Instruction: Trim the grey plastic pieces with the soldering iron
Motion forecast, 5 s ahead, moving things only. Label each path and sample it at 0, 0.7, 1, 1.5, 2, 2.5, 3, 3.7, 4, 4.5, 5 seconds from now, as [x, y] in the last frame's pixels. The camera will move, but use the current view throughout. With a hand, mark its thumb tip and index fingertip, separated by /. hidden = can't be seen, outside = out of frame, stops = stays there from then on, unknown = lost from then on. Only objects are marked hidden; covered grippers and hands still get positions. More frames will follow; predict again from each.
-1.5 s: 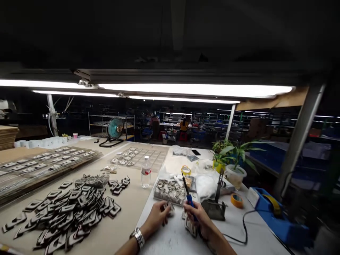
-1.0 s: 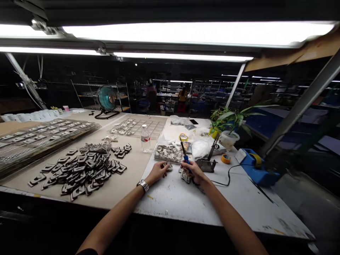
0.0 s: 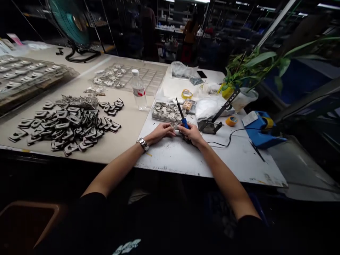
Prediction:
blue-handled soldering iron: [184, 121] [185, 121] [184, 120] [183, 121] [185, 120] [185, 119] [171, 130] [172, 133] stops
grey plastic piece: [176, 129] [176, 128] [175, 127] [176, 126] [176, 126] [175, 126] [154, 117] [155, 121] [156, 122] [155, 121] [153, 119]
left hand: [176, 129]/[176, 129] [177, 128]/[177, 129] [178, 128]/[178, 127] [178, 126]/[178, 127] [177, 125]/[176, 129] [177, 124]/[172, 129] [157, 117]/[155, 122] [157, 121]/[154, 124] [157, 122]/[157, 124] [158, 122]/[157, 124] [155, 118]/[154, 123]
right hand: [178, 127]/[179, 128] [179, 125]/[180, 127] [178, 124]/[180, 127] [177, 124]/[179, 127] [175, 125]/[180, 129] [178, 125]/[182, 127] [173, 133]/[172, 132] [175, 136]/[174, 131] stops

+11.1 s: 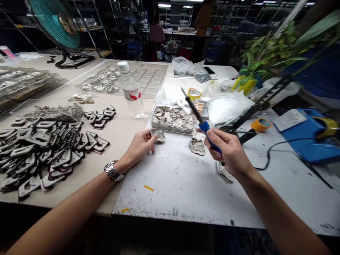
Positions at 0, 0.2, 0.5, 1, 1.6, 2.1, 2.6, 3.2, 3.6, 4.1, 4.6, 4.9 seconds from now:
blue-handled soldering iron: [204, 126] [238, 112] [247, 112] [233, 119] [207, 129] [205, 130] [204, 131] [203, 130] [205, 133] [210, 132] [211, 127] [198, 103]
grey plastic piece: [158, 135] [178, 142] [207, 151] hidden hidden hidden hidden hidden hidden hidden hidden hidden
grey plastic piece: hidden hidden hidden hidden hidden hidden hidden [121, 135] [184, 145] [186, 147] [189, 143] [180, 139]
left hand: [162, 135]/[156, 142] [180, 140]/[175, 145] [214, 151]/[211, 151] [152, 149]/[156, 146] [43, 143]/[52, 129] [52, 146]/[64, 129] [49, 143]/[55, 127] [123, 142]/[130, 126] [184, 151]/[190, 138] [186, 155]/[194, 136] [181, 147]/[191, 140] [180, 143]/[186, 139]
right hand: [207, 131]/[199, 136] [241, 115]/[223, 117] [251, 111]/[233, 114] [231, 122]/[219, 123] [208, 134]/[204, 140] [206, 135]/[200, 139] [204, 135]/[202, 143] [203, 136]/[198, 140] [190, 145]/[194, 146] [191, 145]/[199, 148] [195, 139]/[206, 143] [187, 120]/[198, 121]

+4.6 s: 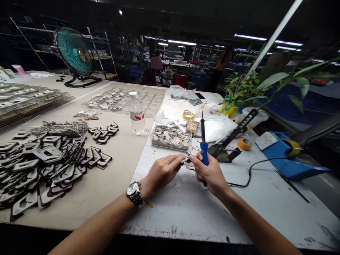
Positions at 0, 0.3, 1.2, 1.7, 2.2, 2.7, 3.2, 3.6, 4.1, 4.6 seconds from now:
blue-handled soldering iron: [204, 147] [193, 126] [205, 134] [202, 147] [199, 149] stops
grey plastic piece: [186, 160] [178, 156] [176, 156] [183, 161] [183, 162] [184, 160] [184, 160] [185, 161] [185, 163] [186, 164]
left hand: [179, 164]/[188, 157] [178, 160]/[184, 156] [181, 153]/[177, 162] [187, 161]/[187, 166] [189, 164]/[190, 167] [191, 164]/[190, 167] [190, 164]/[188, 167] [190, 164]/[189, 167] [190, 164]/[191, 165] [189, 163]/[186, 167]
right hand: [191, 156]/[201, 160] [184, 139]/[193, 140] [188, 147]/[200, 151] [186, 163]/[198, 164] [185, 163]/[196, 164] [183, 161]/[194, 165] [183, 163]/[194, 164] [184, 162]/[196, 165] [184, 161]/[197, 164] [189, 156]/[194, 161]

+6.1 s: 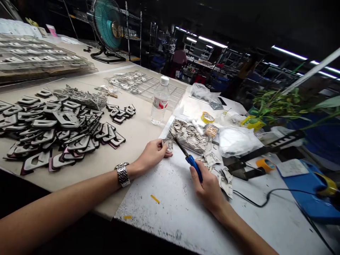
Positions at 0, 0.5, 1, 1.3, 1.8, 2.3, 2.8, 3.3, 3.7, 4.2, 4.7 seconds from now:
grey plastic piece: [168, 146] [168, 142] [168, 143] [168, 142] [168, 143] [167, 142] [166, 142] [166, 142] [166, 139] stops
left hand: [172, 143]/[168, 148] [168, 143]/[168, 144] [167, 143]/[170, 143] [166, 143]/[169, 145] [167, 143]/[167, 147] [167, 141]/[168, 146] [167, 142]/[168, 146] [167, 141]/[168, 145] [168, 138]/[166, 140] stops

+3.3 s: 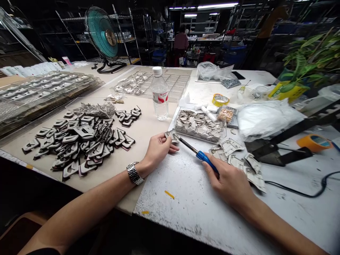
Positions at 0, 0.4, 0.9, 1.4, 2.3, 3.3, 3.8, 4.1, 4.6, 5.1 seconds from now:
blue-handled soldering iron: [200, 155] [201, 156] [200, 156] [200, 156] [200, 156] [201, 156] [210, 148] [253, 131] [247, 134] [251, 139]
grey plastic piece: [172, 137] [171, 134] [172, 134] [172, 133] [170, 132] [171, 132] [177, 136] [201, 151] [215, 165] [215, 165]
left hand: [174, 135]/[175, 139] [174, 132]/[173, 134] [174, 133]/[174, 133] [174, 133]/[174, 133] [173, 131]/[174, 133] [174, 132]/[174, 136] [180, 136]/[176, 141] [205, 151]/[201, 147] [184, 149]/[185, 144] [97, 133]/[95, 126]
right hand: [206, 164]/[203, 153] [207, 165]/[203, 155] [206, 165]/[203, 155] [206, 164]/[203, 156] [207, 165]/[204, 154] [207, 164]/[203, 155] [216, 154]/[205, 156] [257, 138]/[236, 141] [254, 140]/[232, 139] [256, 146]/[235, 142]

